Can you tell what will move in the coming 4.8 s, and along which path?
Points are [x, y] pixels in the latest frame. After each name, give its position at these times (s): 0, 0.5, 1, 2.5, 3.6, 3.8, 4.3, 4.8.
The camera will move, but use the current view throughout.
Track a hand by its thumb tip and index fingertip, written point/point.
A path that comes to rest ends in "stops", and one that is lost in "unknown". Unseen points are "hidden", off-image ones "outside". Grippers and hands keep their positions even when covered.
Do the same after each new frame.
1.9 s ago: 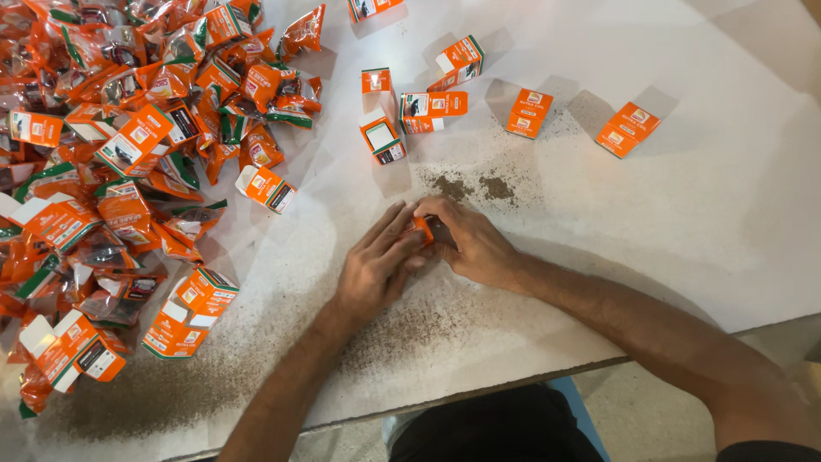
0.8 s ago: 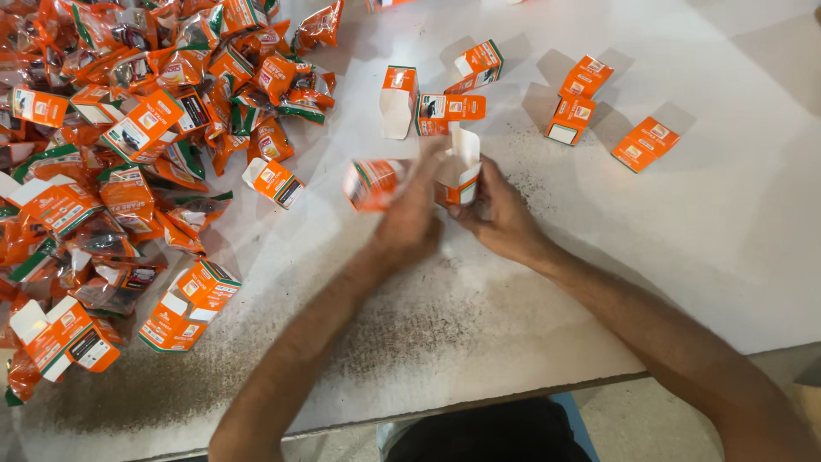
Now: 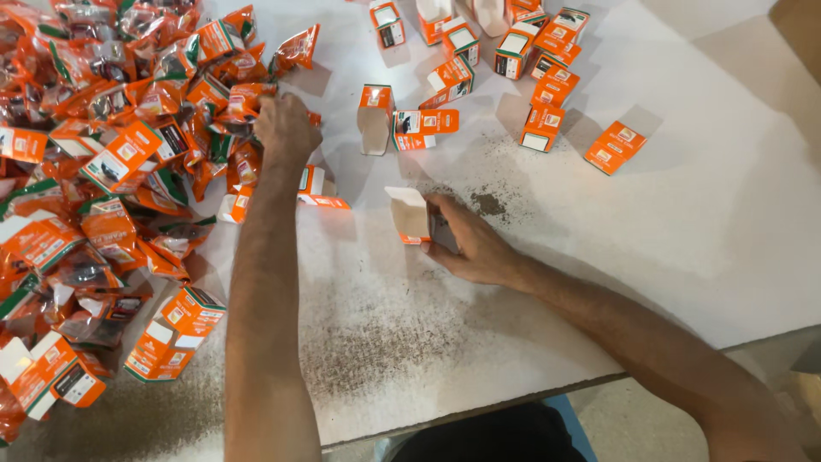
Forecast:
small orange carton: [410, 218] [410, 232] [400, 227] [405, 233] [421, 236] [423, 225] [515, 143] [515, 143]
small orange carton: hidden hidden hidden hidden [302, 263] [302, 263] [420, 200] [421, 219]
orange and green plastic pouch: [300, 126] [334, 151] [415, 227] [406, 236] hidden hidden hidden hidden
orange and green plastic pouch: hidden hidden [296, 144] [296, 144] [296, 144] [296, 144] [296, 144] [317, 136]
left hand: [312, 129]/[294, 106] [342, 182]/[316, 141] [409, 254]/[411, 228] [391, 225]/[406, 225] [416, 267]/[420, 251] [403, 268]/[405, 243] [411, 266]/[420, 224] [307, 138]/[315, 117]
right hand: [422, 246]/[422, 203] [423, 263]/[418, 218] [428, 262]/[418, 225] [433, 260]/[413, 223] [433, 255]/[419, 214] [445, 238]/[428, 196] [417, 261]/[419, 197] [424, 244]/[425, 198]

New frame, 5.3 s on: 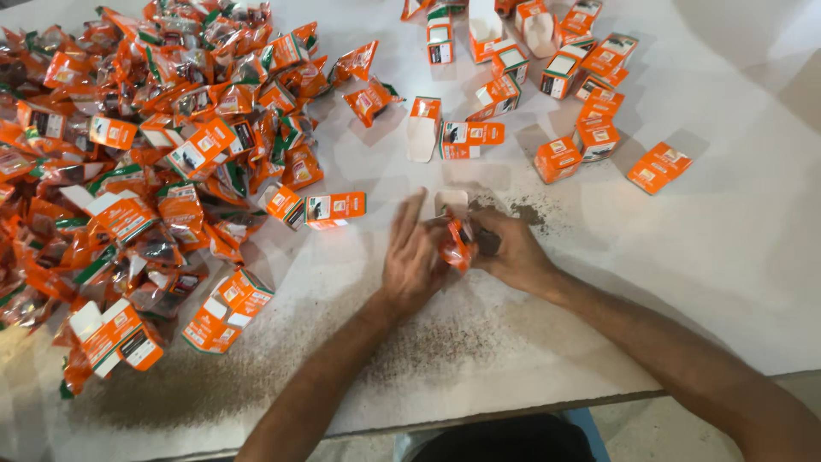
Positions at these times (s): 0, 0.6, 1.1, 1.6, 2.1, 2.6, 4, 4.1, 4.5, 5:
small orange carton: [454, 221] [453, 231] [451, 231] [446, 234] [459, 242] [457, 239] [589, 149] stops
small orange carton: hidden hidden hidden [323, 265] [323, 265] [323, 265] [465, 224] [464, 226] stops
orange and green plastic pouch: [371, 100] [371, 100] [371, 100] [371, 100] [371, 100] [371, 100] [409, 145] [424, 166] [471, 226] [473, 226]
left hand: [453, 249]/[452, 228] [441, 240]/[440, 226] [446, 230]/[451, 220] [435, 229]/[445, 231] [456, 264]/[458, 237] [454, 281]/[455, 252] [412, 148]/[402, 133] [412, 193]/[407, 174] [459, 249]/[455, 211] [457, 221]/[458, 204]
right hand: [461, 259]/[460, 221] [453, 265]/[454, 228] [459, 260]/[470, 210] [458, 263]/[452, 231] [462, 258]/[478, 231] [458, 266]/[462, 216] [467, 251]/[468, 212] [464, 256]/[464, 213] stops

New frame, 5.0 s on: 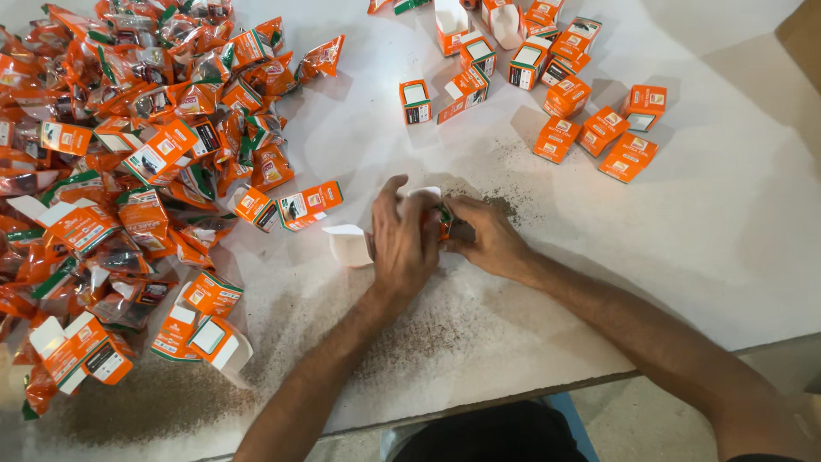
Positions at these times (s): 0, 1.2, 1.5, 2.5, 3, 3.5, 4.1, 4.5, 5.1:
small orange carton: [434, 216] [434, 220] [435, 226] [493, 168] [524, 135] stops
small orange carton: [350, 245] [350, 245] [350, 245] [345, 242] [430, 220] stops
orange and green plastic pouch: [271, 167] [271, 167] [271, 167] [271, 167] [277, 164] [332, 136] [435, 230] [421, 226] [425, 230]
left hand: [433, 215]/[433, 198] [421, 213]/[428, 192] [438, 244]/[435, 218] [362, 263]/[338, 235] [312, 142]/[303, 150] [337, 148]/[320, 114] [431, 252]/[431, 220] [418, 226]/[397, 198] [411, 220]/[422, 214]
right hand: [439, 249]/[437, 209] [442, 243]/[442, 220] [446, 241]/[454, 209] [492, 195]/[489, 167] [439, 247]/[445, 202] [430, 258]/[434, 205] [433, 260]/[430, 217] [434, 258]/[430, 205] [442, 252]/[436, 216]

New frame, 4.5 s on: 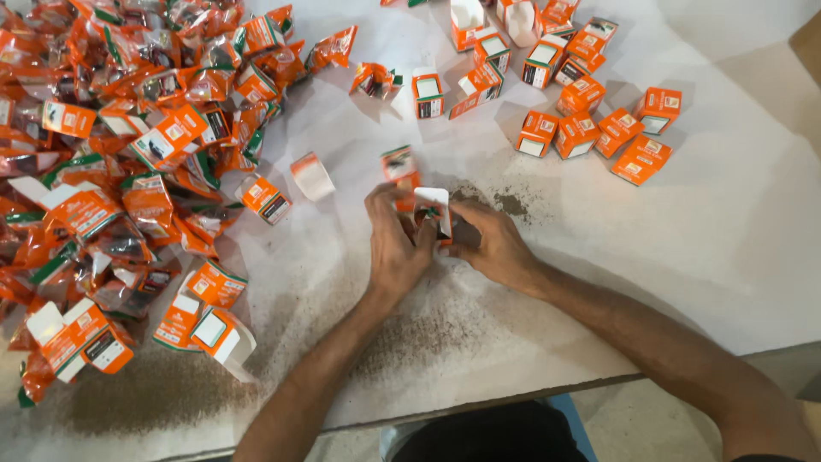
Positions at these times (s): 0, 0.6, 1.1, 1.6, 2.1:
small orange carton: [434, 219] [436, 222] [437, 226] [438, 227] [454, 215]
left hand: [425, 222]/[405, 193] [418, 216]/[429, 211] [430, 220]/[435, 211] [443, 238]/[439, 223] [422, 232]/[427, 205]
right hand: [440, 255]/[439, 201] [449, 249]/[444, 213] [442, 249]/[450, 218] [443, 247]/[458, 204] [454, 238]/[454, 187]

